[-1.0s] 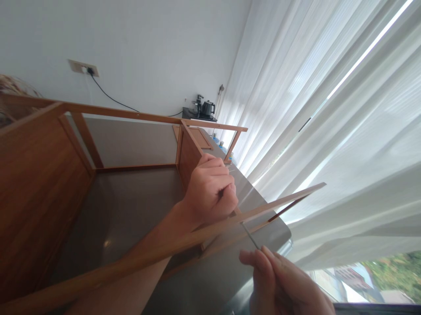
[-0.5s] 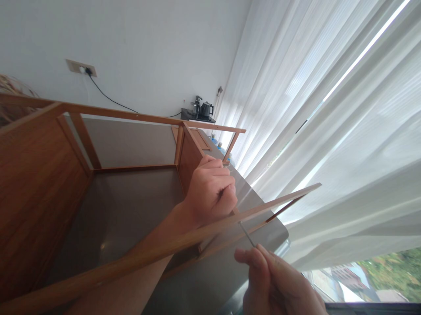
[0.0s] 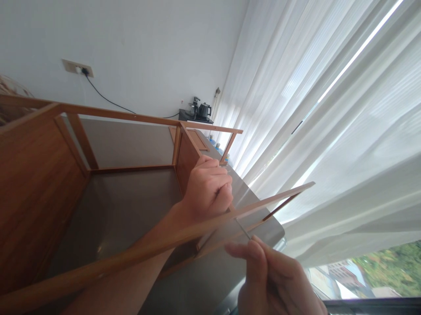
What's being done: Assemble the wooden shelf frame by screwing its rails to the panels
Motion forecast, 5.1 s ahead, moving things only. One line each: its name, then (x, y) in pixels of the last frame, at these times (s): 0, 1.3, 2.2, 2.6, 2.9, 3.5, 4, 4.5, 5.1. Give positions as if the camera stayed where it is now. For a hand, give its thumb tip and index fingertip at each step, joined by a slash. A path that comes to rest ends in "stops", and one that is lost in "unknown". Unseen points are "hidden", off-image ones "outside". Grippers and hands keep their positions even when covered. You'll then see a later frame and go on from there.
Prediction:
wooden shelf frame: (147, 187) (144, 191) (143, 192) (142, 192) (141, 192) (139, 193) stops
metal hex key: (244, 230) (246, 237) (244, 234) (248, 235) (245, 234) (246, 235) (248, 240) (246, 240) (243, 240)
right hand: (249, 245)/(250, 242) (263, 243)/(266, 241) (249, 258)/(254, 253) (261, 249)/(264, 246) (247, 256)/(253, 251) (257, 249)/(252, 249) (263, 250)/(259, 247) unknown

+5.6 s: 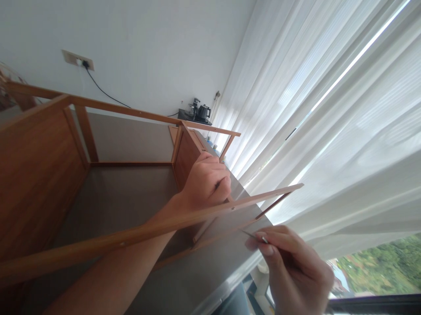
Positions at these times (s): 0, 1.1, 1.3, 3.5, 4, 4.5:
wooden shelf frame: (145, 182) (145, 182) (145, 182) (158, 170) stops
metal hex key: (253, 236) (235, 215) (236, 214) hidden hidden (255, 222)
right hand: (259, 240)/(258, 239) (234, 221)/(233, 229) (233, 219)/(229, 232) unknown

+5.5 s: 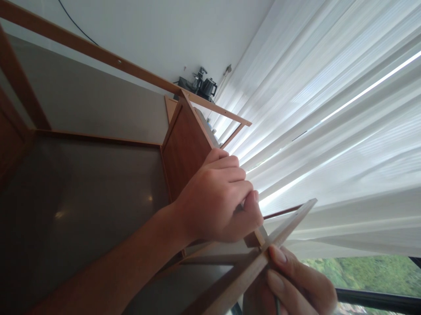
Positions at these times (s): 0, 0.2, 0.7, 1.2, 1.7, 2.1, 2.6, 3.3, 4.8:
wooden shelf frame: (135, 173) (137, 173) (130, 188) (99, 194) (97, 195) (99, 192) (92, 197) (85, 211) (88, 206)
metal hex key: (278, 305) (272, 304) (259, 264) (250, 274) (257, 248) (258, 252) (256, 255) (254, 270) (283, 274)
left hand: (249, 192)/(236, 211) (249, 191)/(237, 212) (247, 190)/(228, 208) (245, 187)/(225, 206) (244, 187)/(224, 206) (247, 191)/(227, 208) (252, 198)/(229, 219) (252, 202)/(226, 221) (249, 204)/(228, 223)
right hand: (263, 274)/(267, 273) (258, 273)/(266, 270) (259, 259)/(261, 261) (258, 271)/(263, 258) (250, 256)/(247, 253) (266, 261)/(257, 265) (249, 262)/(245, 275) (247, 272)/(241, 274) (269, 278)/(300, 270)

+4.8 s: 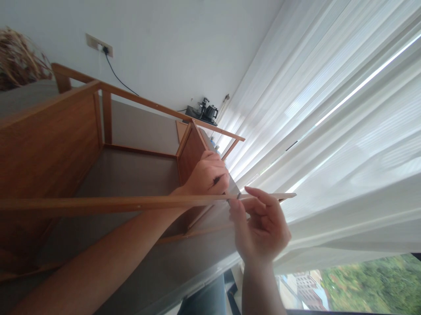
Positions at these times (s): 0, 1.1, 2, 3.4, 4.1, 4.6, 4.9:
metal hex key: (238, 196) (229, 208) (243, 199) (228, 204) (231, 208) (236, 204) (233, 218)
right hand: (233, 201)/(243, 190) (214, 215)/(208, 239) (235, 217)/(232, 200) (221, 226)/(218, 201) (233, 217)/(230, 216) (232, 208)/(230, 223) (245, 216)/(234, 217)

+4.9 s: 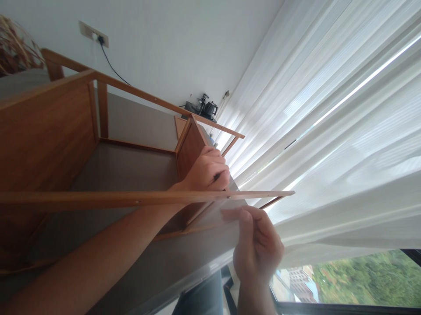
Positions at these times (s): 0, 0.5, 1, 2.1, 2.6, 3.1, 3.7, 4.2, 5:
wooden shelf frame: (147, 164) (150, 164) (167, 172) (167, 172) (167, 172) (167, 172) (166, 170) (164, 182) (169, 181)
left hand: (227, 170)/(214, 183) (226, 169)/(215, 182) (197, 221)/(197, 186) unknown
right hand: (245, 213)/(234, 214) (225, 216)/(220, 218) (191, 215)/(195, 223) (201, 222)/(195, 214) (202, 223)/(195, 216) (208, 216)/(200, 209) (192, 231)/(185, 225) (193, 239)/(189, 238) (188, 232)/(190, 223)

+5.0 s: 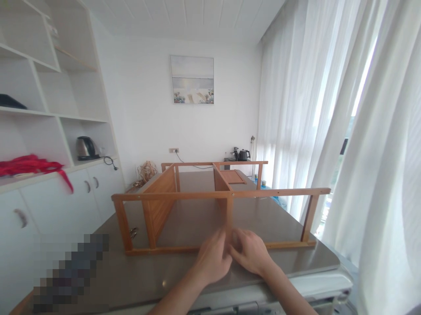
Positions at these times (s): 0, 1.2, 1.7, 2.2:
wooden shelf frame: (210, 206) (228, 216) (230, 226) (241, 226)
left hand: (226, 251)/(234, 235) (158, 259)/(159, 278) unknown
right hand: (231, 245)/(232, 238) (262, 242)/(271, 251) (270, 239)/(277, 249) (283, 233)/(283, 237)

